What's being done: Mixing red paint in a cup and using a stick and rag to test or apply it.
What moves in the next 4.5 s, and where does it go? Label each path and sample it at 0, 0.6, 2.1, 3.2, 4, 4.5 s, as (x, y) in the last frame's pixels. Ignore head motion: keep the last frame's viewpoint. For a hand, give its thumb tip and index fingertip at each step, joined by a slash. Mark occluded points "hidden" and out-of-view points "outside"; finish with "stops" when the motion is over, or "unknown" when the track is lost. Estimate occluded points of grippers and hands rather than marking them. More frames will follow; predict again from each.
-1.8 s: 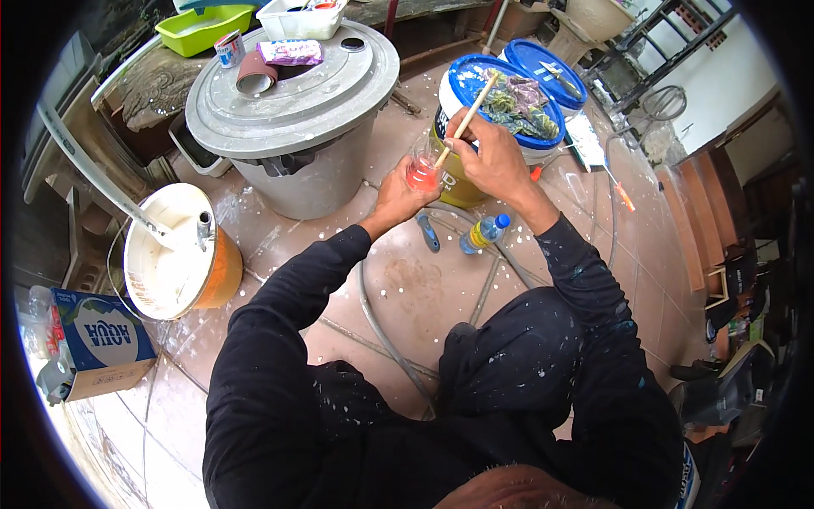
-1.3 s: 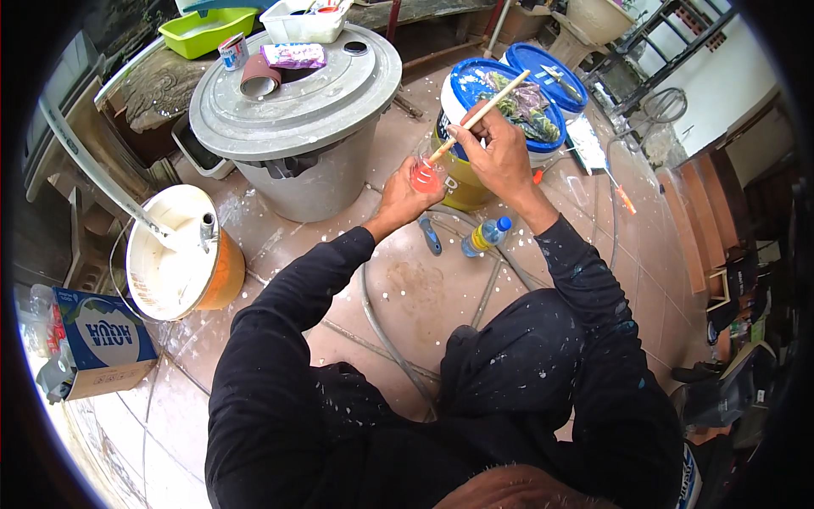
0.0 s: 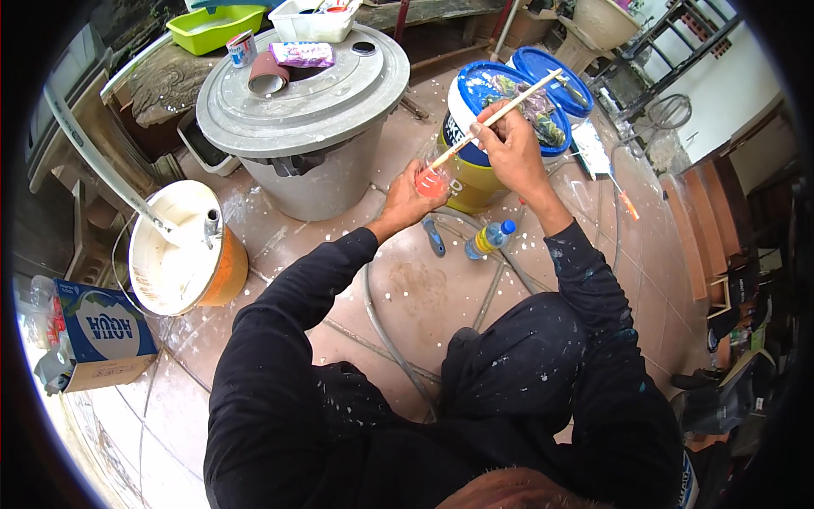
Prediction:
clear plastic cup of red paint: (431, 178) (427, 177) (432, 176) (427, 173) (427, 177) (406, 226)
wooden stirring stick: (493, 120) (466, 127) (470, 126) (464, 127) (462, 132) (424, 195)
left hand: (447, 195)/(427, 173) (442, 191)/(423, 166) (449, 191)/(427, 168) (445, 189)/(424, 168) (448, 197)/(422, 175) (417, 245)/(403, 218)
right hand: (472, 127)/(478, 125) (451, 149)/(455, 140) (453, 140)/(456, 135) (451, 145)/(453, 137) (442, 150)/(452, 141) (418, 203)/(424, 202)

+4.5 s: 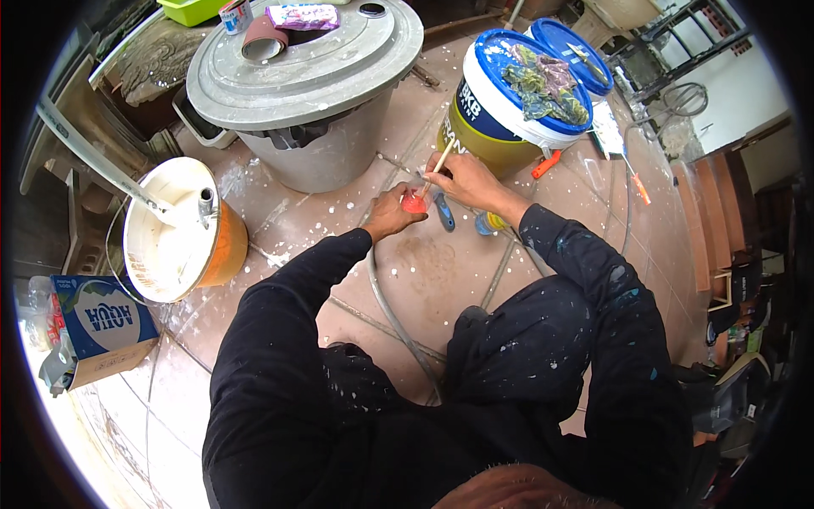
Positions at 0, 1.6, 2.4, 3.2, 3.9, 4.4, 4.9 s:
clear plastic cup of red paint: (415, 199) (414, 216) stops
wooden stirring stick: (436, 168) (430, 195) (436, 196) (439, 192) (435, 198) stops
left hand: (426, 218)/(411, 190) (419, 235)/(412, 208) (419, 238)/(413, 210) (420, 236)/(413, 209) (419, 239)/(407, 210) (412, 239)/(399, 208) (409, 241)/(399, 213)
right hand: (430, 176)/(435, 174) (426, 200)/(430, 201) (429, 202)/(430, 204) (431, 195)/(433, 197) (429, 199)/(432, 199) stops

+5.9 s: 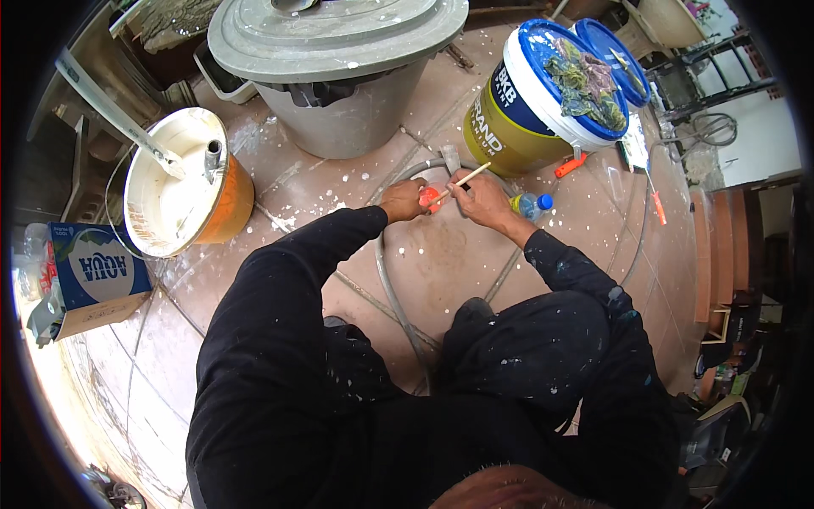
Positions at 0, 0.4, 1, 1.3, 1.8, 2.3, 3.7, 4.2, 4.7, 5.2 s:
wooden stirring stick: (459, 183) (459, 184) (461, 184) (463, 184) (465, 189) (486, 166) (461, 182) (464, 177) (464, 180) (465, 187)
left hand: (430, 214)/(424, 186) (428, 215)/(422, 187) (406, 209)/(396, 184) (406, 209)/(394, 191) (406, 208)/(394, 187) (403, 204)/(392, 187) (403, 205)/(391, 187) (403, 204)/(391, 187) (401, 202)/(394, 187) (398, 195)/(390, 181)
right hand: (452, 185)/(456, 186) (451, 188)/(455, 188) (453, 186)/(457, 185) (457, 187)/(458, 186) (458, 188)/(460, 187) (484, 162)/(483, 167) (454, 183)/(456, 182) (455, 181)/(457, 179) (457, 181)/(459, 178) (458, 186)/(462, 187)

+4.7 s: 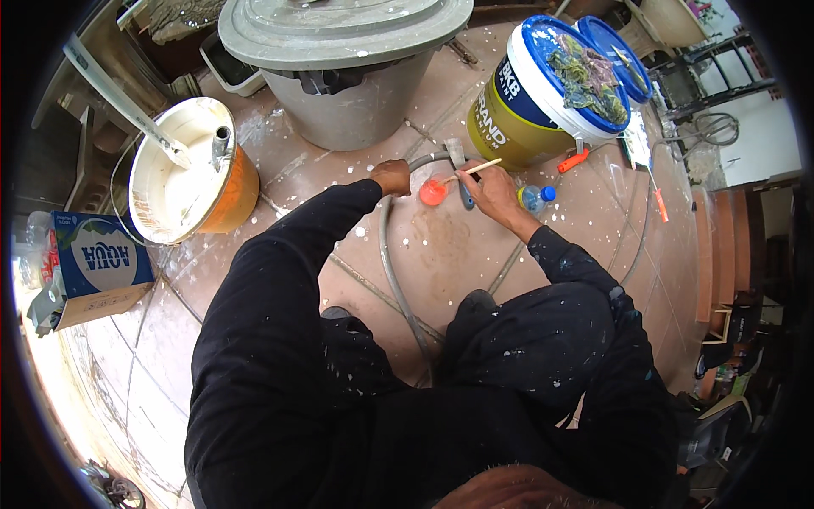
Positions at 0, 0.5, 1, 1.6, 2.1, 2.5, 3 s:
wooden stirring stick: (468, 172) (469, 178) (487, 216) (460, 246) (434, 257) (443, 217) (544, 36)
left hand: (405, 194)/(398, 180) (403, 188)/(395, 174) (426, 142)/(419, 163) (458, 229)/(461, 245) (435, 252)/(439, 264) (441, 228)/(445, 237) (537, 55)/(539, 70)
right hand: (461, 172)/(464, 170) (463, 177)/(466, 178) (483, 215)/(486, 209) (466, 256)/(458, 245) (499, 241)/(495, 223) (594, 144)/(602, 132) (646, 50)/(632, 51)

